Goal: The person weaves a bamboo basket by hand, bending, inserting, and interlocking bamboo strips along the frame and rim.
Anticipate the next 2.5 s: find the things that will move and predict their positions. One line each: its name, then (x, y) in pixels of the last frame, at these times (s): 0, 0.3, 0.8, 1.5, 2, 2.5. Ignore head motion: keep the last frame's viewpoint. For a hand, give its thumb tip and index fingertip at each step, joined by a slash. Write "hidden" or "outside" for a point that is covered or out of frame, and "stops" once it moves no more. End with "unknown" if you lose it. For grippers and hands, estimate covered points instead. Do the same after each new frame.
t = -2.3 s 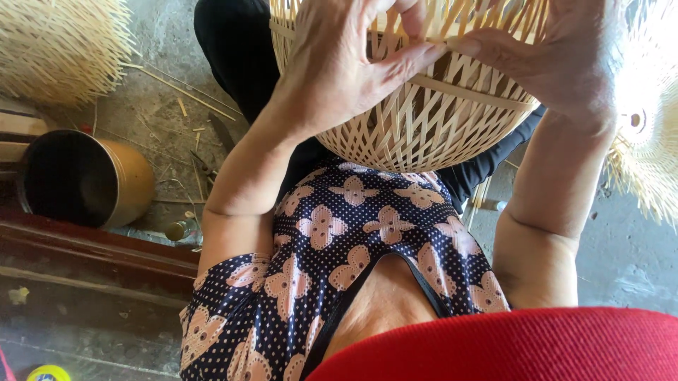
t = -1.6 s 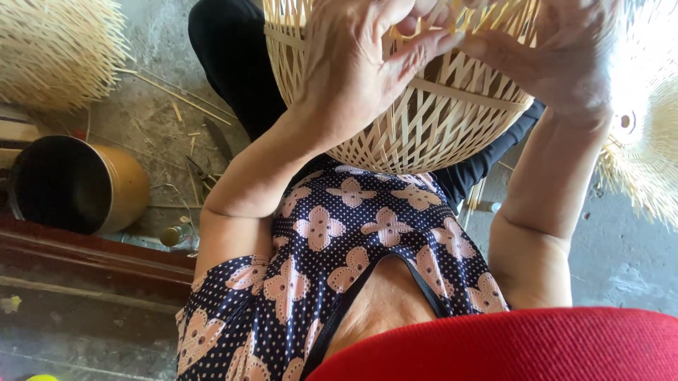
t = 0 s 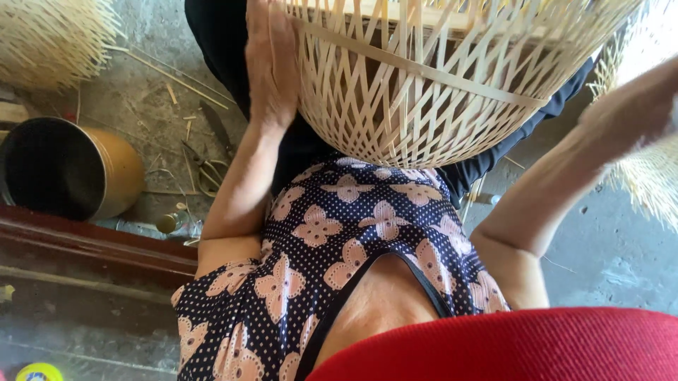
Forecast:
partly woven bamboo basket: (429, 69) (437, 82) (433, 78) (421, 67) (420, 70) (427, 71)
left hand: (278, 20)/outside (295, 52)/(284, 1) (336, 53)/(305, 13) (422, 108)/(404, 120) (455, 45)/(471, 0) (451, 75)/(442, 71)
right hand: outside (613, 67)/(621, 28) unknown

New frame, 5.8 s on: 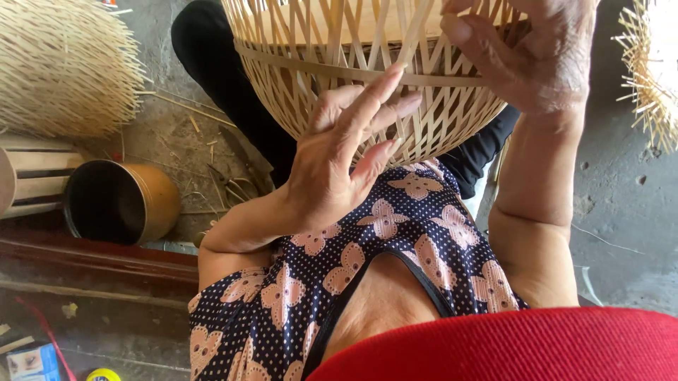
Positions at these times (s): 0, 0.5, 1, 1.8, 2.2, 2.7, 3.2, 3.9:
partly woven bamboo basket: (381, 64) (376, 65) stops
left hand: (399, 134)/(384, 80) (379, 115)/(373, 71) (381, 127)/(361, 84) (374, 135)/(347, 91) (375, 134)/(352, 88) (384, 95)/(372, 66) (389, 92)/(370, 84) (376, 117)/(372, 87)

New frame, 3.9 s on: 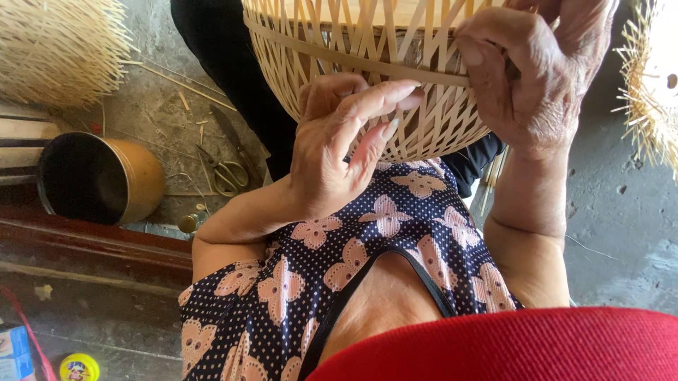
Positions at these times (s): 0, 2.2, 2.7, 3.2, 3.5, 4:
left hand: (392, 114)/(396, 81) (442, 33)/(437, 16) (400, 29)/outside (413, 26)/outside (376, 72)/(352, 37) (382, 120)/(356, 80)

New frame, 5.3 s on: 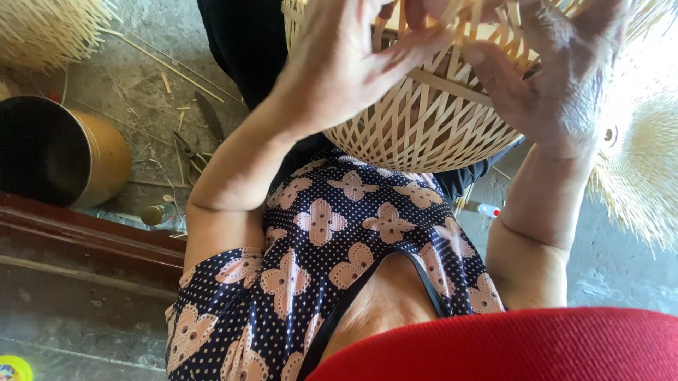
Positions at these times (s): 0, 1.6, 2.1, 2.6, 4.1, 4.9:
left hand: (439, 42)/outside (440, 50)/(441, 11) (439, 46)/(440, 29) unknown
right hand: (479, 57)/outside (479, 43)/(508, 10) (463, 48)/(483, 22) (615, 80)/outside (507, 50)/(528, 28) (520, 48)/(533, 33)

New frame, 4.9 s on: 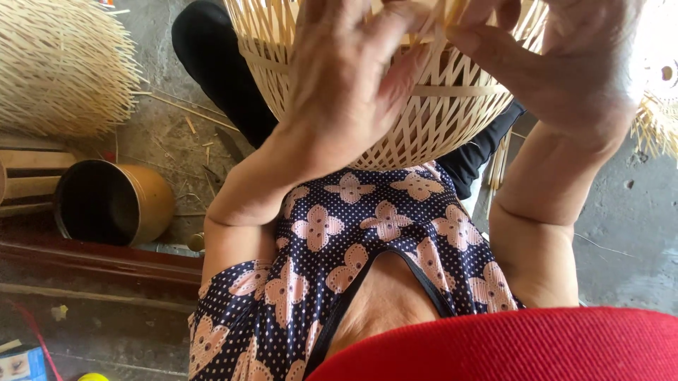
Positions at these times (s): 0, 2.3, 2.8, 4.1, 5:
left hand: (419, 42)/(422, 5) (443, 49)/(434, 13) (418, 54)/(415, 28) (417, 45)/outside (422, 100)/(425, 90)
right hand: (474, 30)/(476, 13) (478, 49)/(497, 35) (467, 42)/(478, 35) (464, 35)/(478, 11) unknown

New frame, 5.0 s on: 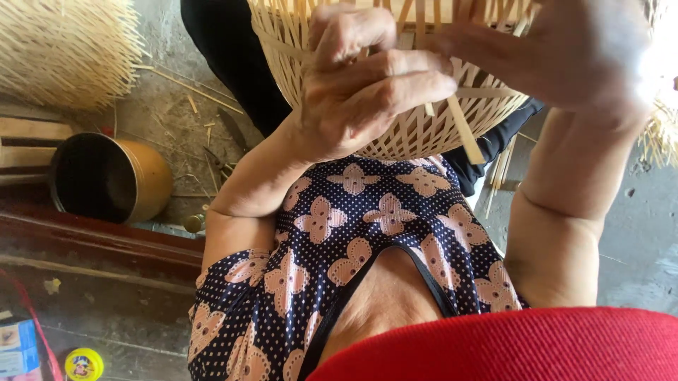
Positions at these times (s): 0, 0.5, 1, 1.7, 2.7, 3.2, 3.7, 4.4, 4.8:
left hand: (441, 94)/(446, 83) (438, 69)/(434, 61) (436, 63)/(432, 45) (438, 57)/(432, 43) (438, 34)/outside unknown

